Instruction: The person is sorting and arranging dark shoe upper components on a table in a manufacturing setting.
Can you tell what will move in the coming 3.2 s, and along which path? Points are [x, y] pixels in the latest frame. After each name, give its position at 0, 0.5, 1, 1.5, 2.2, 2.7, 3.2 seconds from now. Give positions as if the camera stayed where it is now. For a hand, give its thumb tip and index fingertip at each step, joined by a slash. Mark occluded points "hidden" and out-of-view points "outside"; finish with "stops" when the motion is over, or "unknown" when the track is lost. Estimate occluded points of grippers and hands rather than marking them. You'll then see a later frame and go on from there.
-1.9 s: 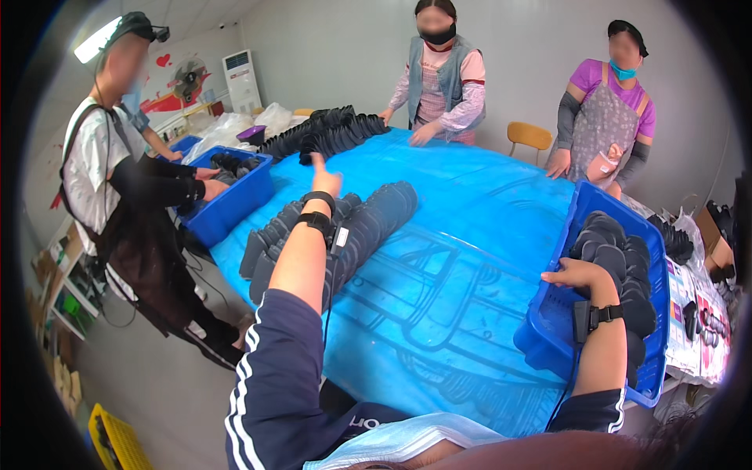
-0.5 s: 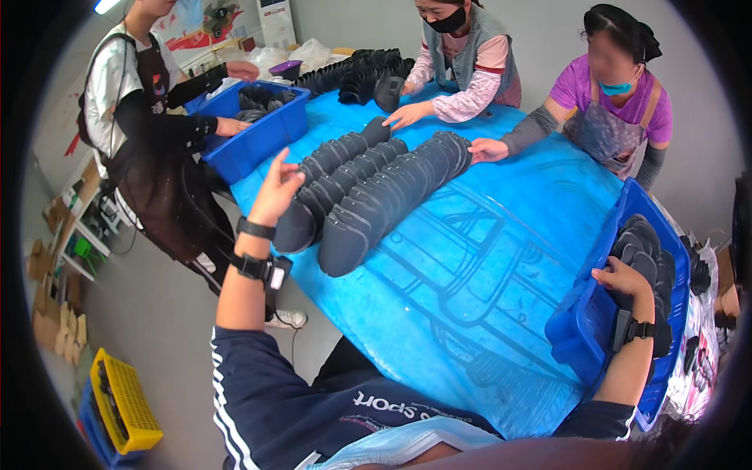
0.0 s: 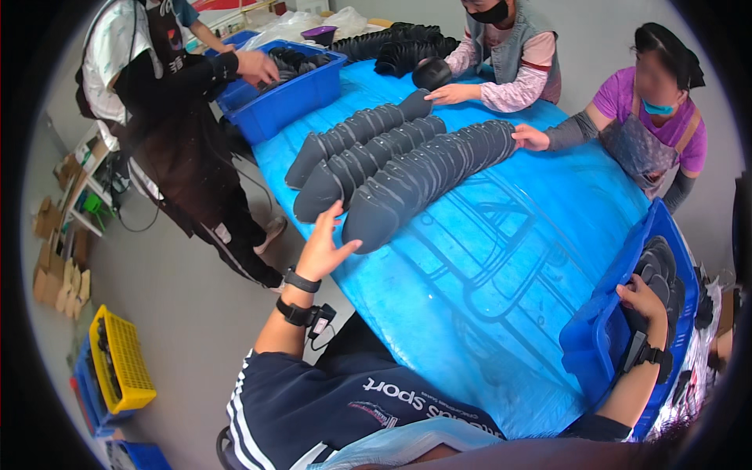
left hand: [359, 241]/[341, 200] [359, 253]/[350, 234] [357, 251]/[347, 228] [376, 242]/[347, 194] [361, 236]/[339, 193] [307, 211]/[295, 194] [302, 204]/[290, 187]

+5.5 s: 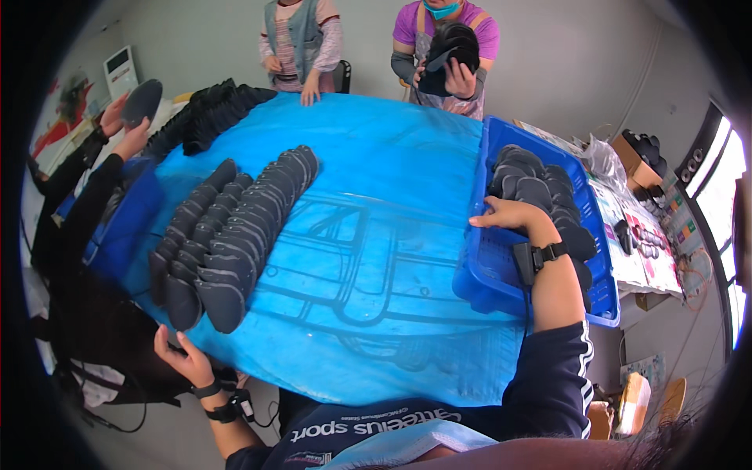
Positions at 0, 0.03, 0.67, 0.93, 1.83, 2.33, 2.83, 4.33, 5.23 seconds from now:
left hand: [175, 334]/[159, 327] [176, 333]/[159, 327] [185, 331]/[167, 322] [188, 333]/[170, 325] [221, 330]/[206, 319] [274, 335]/[274, 327] [273, 334]/[274, 329] [275, 336]/[275, 328] [341, 67]/[327, 92]

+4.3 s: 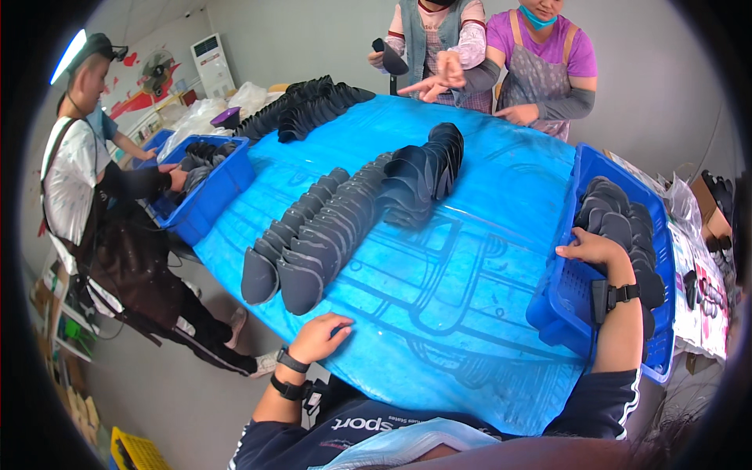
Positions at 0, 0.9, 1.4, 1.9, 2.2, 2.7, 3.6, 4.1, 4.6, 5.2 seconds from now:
left hand: [346, 326]/[349, 318] [446, 78]/[431, 101] [462, 88]/[452, 96] [479, 77]/[469, 81] [388, 72]/[393, 74] [390, 107]/[398, 108] [416, 118]/[417, 115] [446, 141]/[448, 140] [481, 187]/[482, 184] [643, 297]/[652, 296]
right hand: [558, 251]/[573, 234] [554, 254]/[572, 238] [553, 255]/[573, 238] [550, 256]/[571, 237] [552, 255]/[569, 237] [553, 253]/[571, 236] [552, 252]/[570, 235] [551, 250]/[566, 239] [548, 247]/[563, 246] [560, 241]/[569, 246]

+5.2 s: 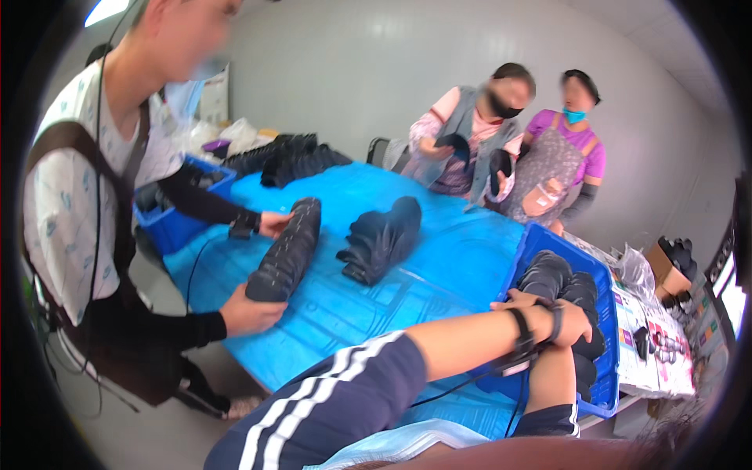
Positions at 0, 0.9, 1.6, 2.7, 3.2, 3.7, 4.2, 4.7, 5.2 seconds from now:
left hand: [572, 336]/[583, 336] [351, 328]/[351, 314] [355, 342]/[359, 327] [374, 338]/[369, 316] [388, 265]/[362, 276] [347, 247]/[332, 239] [216, 243]/[190, 242] [333, 267]/[340, 237] [285, 259]/[250, 255]
right hand: [495, 301]/[505, 307] [601, 301]/[597, 301] [515, 329]/[514, 325] [485, 287]/[486, 284] [473, 307]/[474, 304] stops

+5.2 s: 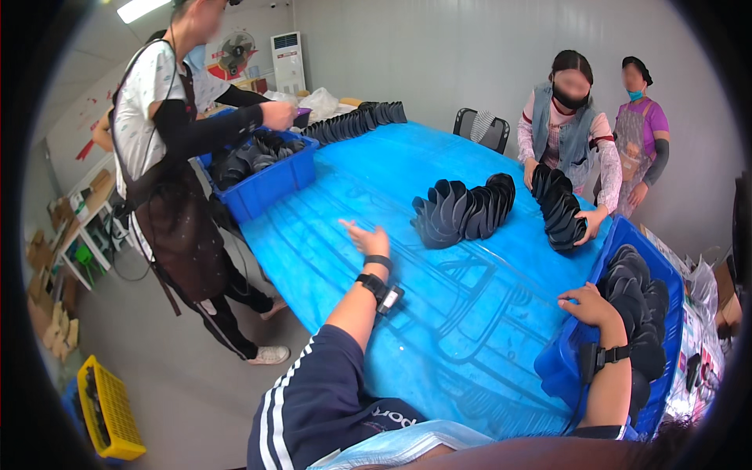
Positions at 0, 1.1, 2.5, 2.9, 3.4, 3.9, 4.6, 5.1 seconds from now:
curved stack of nested dark shoe uppers: [465, 210] [465, 210] [472, 214] [459, 208] [453, 201] [454, 213] [375, 241] [346, 241]
left hand: [375, 225]/[338, 219] [364, 237]/[336, 224] [432, 251]/[417, 220] [445, 243]/[429, 224] [446, 255]/[438, 236] [435, 238]/[427, 221] [338, 229]/[353, 218] [354, 205]/[360, 194]
right hand: [562, 302]/[560, 298] [565, 303]/[563, 298] [561, 306]/[568, 286] [520, 201]/[532, 194] [541, 192]/[540, 196] [517, 190]/[511, 199] [449, 290]/[452, 279] [362, 312]/[386, 286]

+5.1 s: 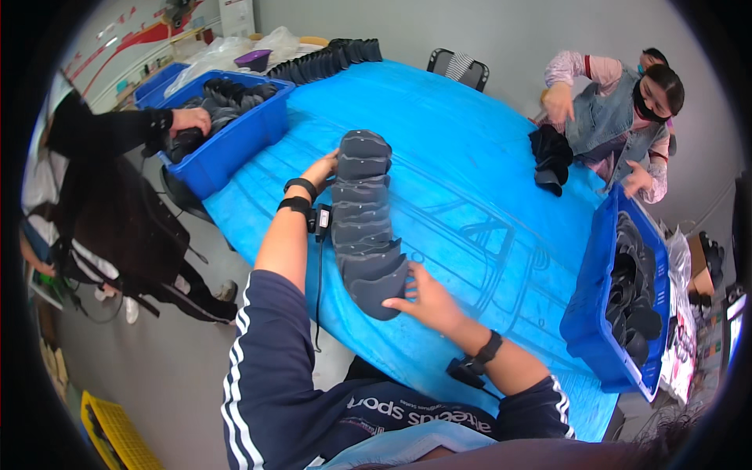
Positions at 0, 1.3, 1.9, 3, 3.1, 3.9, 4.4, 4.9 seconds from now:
curved stack of nested dark shoe uppers: [364, 221] [344, 210] [336, 207] [341, 207] [342, 208] [334, 206] stops
left hand: [343, 161]/[346, 145] [326, 275]/[266, 242] [303, 272]/[254, 248] unknown
right hand: [387, 302]/[405, 263] [476, 338]/[487, 297] [659, 348]/[667, 338] [630, 350]/[635, 328] [630, 351]/[637, 332] [628, 335]/[630, 329] [645, 302]/[654, 279] [678, 289]/[682, 284]

